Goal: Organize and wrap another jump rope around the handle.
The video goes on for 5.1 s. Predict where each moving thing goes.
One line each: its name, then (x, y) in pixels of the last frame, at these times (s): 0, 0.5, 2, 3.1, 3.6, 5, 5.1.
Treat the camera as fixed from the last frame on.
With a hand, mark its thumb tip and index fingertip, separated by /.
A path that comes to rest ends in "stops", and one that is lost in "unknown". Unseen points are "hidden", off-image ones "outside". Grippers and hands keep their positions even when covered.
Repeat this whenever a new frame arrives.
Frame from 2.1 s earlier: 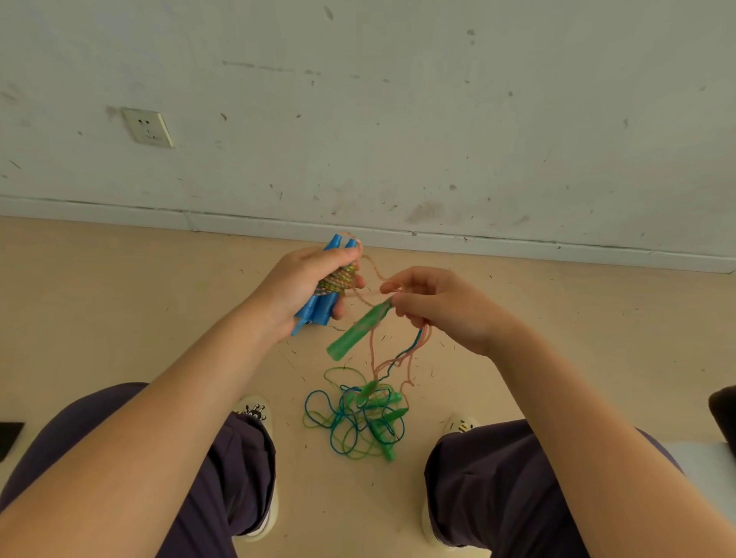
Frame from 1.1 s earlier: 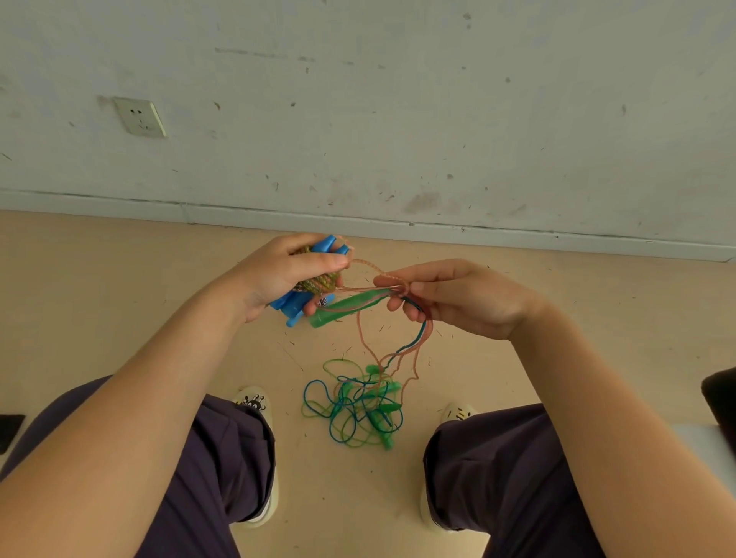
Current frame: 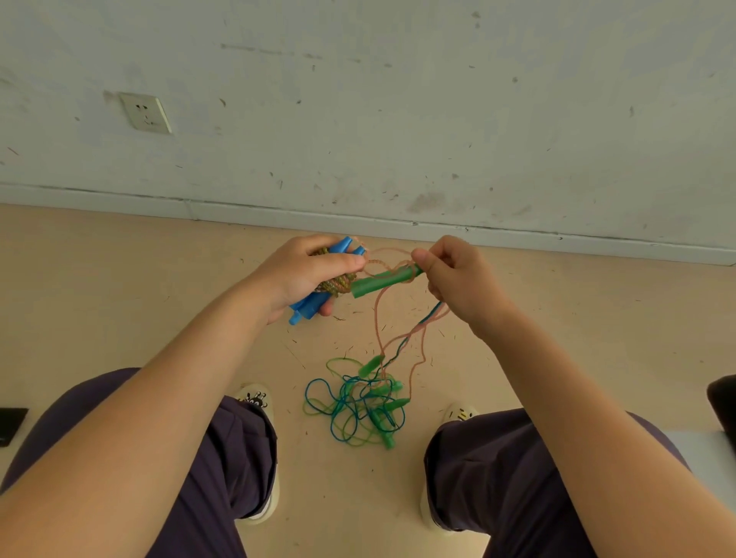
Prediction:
yellow braided jump rope with blue handles: (332, 281) (320, 275) (335, 287) (335, 279) (338, 291) (331, 262) (330, 265)
pink jump rope with green handles: (401, 327) (414, 313) (391, 333) (378, 311) (389, 300) (420, 364) (420, 364)
blue jump rope with green handles: (374, 376) (381, 368) (366, 401) stops
left hand: (364, 258)/(365, 262) (348, 262)/(344, 262) (369, 262)/(372, 268) (365, 252)/(373, 259) (377, 273)/(379, 272) (353, 231)/(362, 246) (351, 234)/(349, 248)
right hand: (415, 249)/(426, 269) (465, 233)/(457, 251) (408, 273)/(420, 266) (397, 295)/(385, 288) (400, 281)/(411, 280) (412, 286)/(397, 292) (413, 282)/(402, 286)

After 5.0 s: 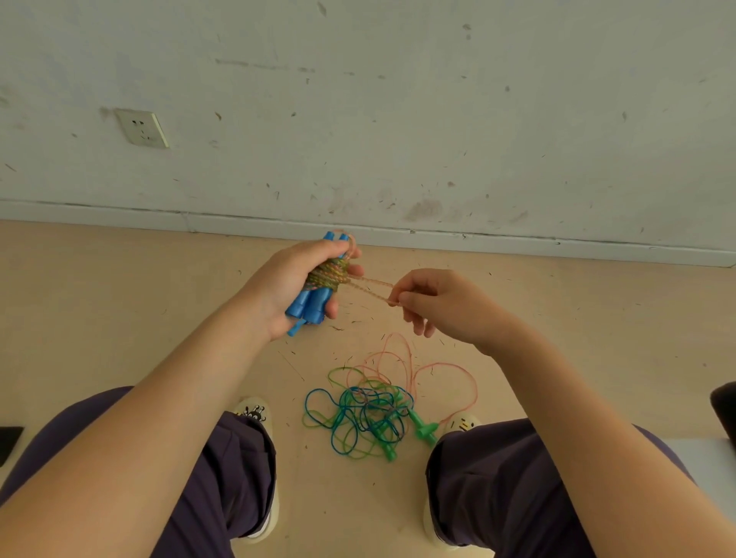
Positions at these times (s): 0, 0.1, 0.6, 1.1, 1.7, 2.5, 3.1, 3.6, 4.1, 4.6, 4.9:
yellow braided jump rope with blue handles: (325, 276) (326, 278) (357, 314) (368, 320) (364, 312) (356, 293) stops
left hand: (348, 245)/(357, 258) (345, 247)/(345, 261) (381, 265)/(375, 297) (398, 347)/(384, 331) (401, 324)/(374, 323) (382, 300)/(369, 303) (381, 294)/(362, 303) (381, 300)/(359, 303) (381, 308)/(346, 314) (378, 294)/(357, 299) (379, 302)/(354, 308)
right hand: (408, 298)/(393, 304) (409, 294)/(398, 298) (392, 277)/(390, 271) (390, 297)/(367, 288) (388, 297)/(360, 285) (401, 290)/(402, 288) (395, 303)/(397, 297) (404, 306)/(400, 303) (399, 300)/(392, 297) (398, 299)/(396, 286) (396, 301)/(390, 295)

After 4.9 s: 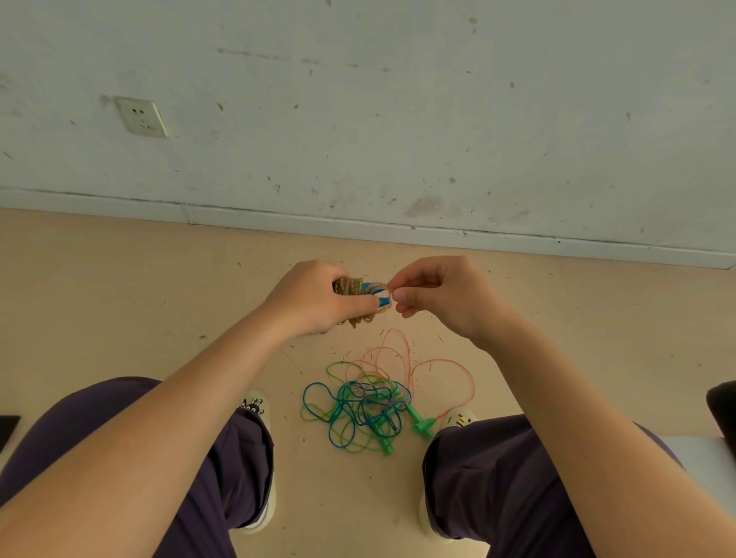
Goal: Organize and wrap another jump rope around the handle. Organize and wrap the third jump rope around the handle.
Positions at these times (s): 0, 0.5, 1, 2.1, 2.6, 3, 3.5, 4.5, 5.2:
yellow braided jump rope with blue handles: (352, 288) (359, 289) (358, 288) (357, 292) (361, 296) (354, 297) (353, 303) (319, 323) (317, 318)
left hand: (380, 297)/(355, 302) (386, 294)/(371, 302) (387, 299)/(371, 295) (384, 307)/(368, 301) (395, 314)/(378, 308) (379, 285)/(363, 295) (378, 304)/(375, 292) (330, 321)/(320, 323) (329, 331)/(313, 333)
right hand: (397, 296)/(392, 290) (397, 286)/(393, 281) (397, 300)/(397, 291) (396, 305)/(395, 288) (400, 294)/(409, 276) (418, 268)/(415, 257) (418, 264)/(417, 275) (358, 307)/(363, 315) (370, 329)/(375, 334)

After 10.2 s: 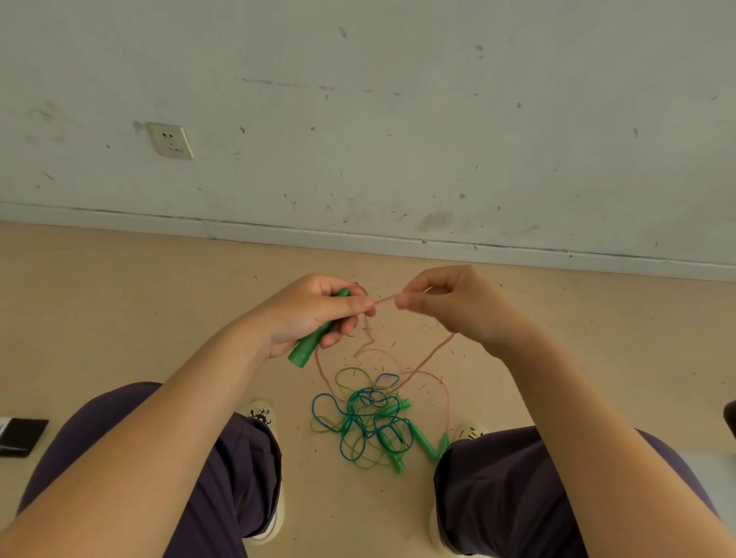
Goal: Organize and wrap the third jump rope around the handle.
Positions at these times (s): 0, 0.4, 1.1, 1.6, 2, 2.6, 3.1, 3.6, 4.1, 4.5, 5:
pink jump rope with green handles: (328, 327) (328, 335) (335, 327) (336, 318) (334, 318) (337, 321) (334, 319) (334, 321) (333, 322) (351, 328) (327, 330)
left hand: (370, 303)/(373, 316) (379, 310)/(373, 322) (377, 306)/(370, 314) (359, 300)/(356, 310) (363, 293)/(359, 310) (371, 300)/(371, 314) (373, 302)/(366, 309) (373, 303)/(373, 312) stops
right hand: (397, 296)/(402, 301) (375, 325)/(381, 302) (368, 328)/(377, 311) (404, 296)/(404, 283) (403, 284)/(399, 282) (392, 305)/(395, 286) (387, 315)/(389, 292) (398, 298)/(399, 292) (412, 285)/(410, 273) (424, 276)/(423, 269) (439, 264)/(434, 261)

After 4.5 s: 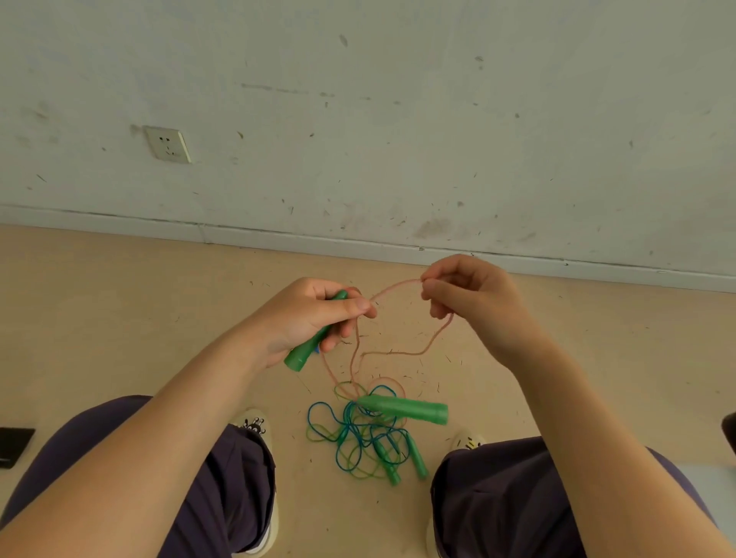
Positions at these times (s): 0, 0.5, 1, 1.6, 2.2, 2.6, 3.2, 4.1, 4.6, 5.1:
pink jump rope with green handles: (351, 339) (326, 342) (323, 353) (343, 356) (380, 327) (379, 324) (382, 326) (386, 346) (377, 336) (381, 321)
left hand: (367, 305)/(372, 319) (368, 308)/(375, 323) (378, 325)/(383, 334) (378, 362)/(388, 358) (379, 336)/(382, 337) (384, 317)/(384, 337) (384, 341)/(380, 354) (379, 361)/(372, 369) (383, 328)/(385, 356) (376, 315)/(390, 322)
right hand: (426, 287)/(424, 280) (440, 275)/(436, 272) (397, 307)/(395, 305) (381, 333)/(378, 327) (411, 306)/(405, 306) (406, 298)/(403, 301) (405, 300)/(404, 304) (390, 308)/(402, 303) (386, 332)/(378, 313) (390, 299)/(384, 293)

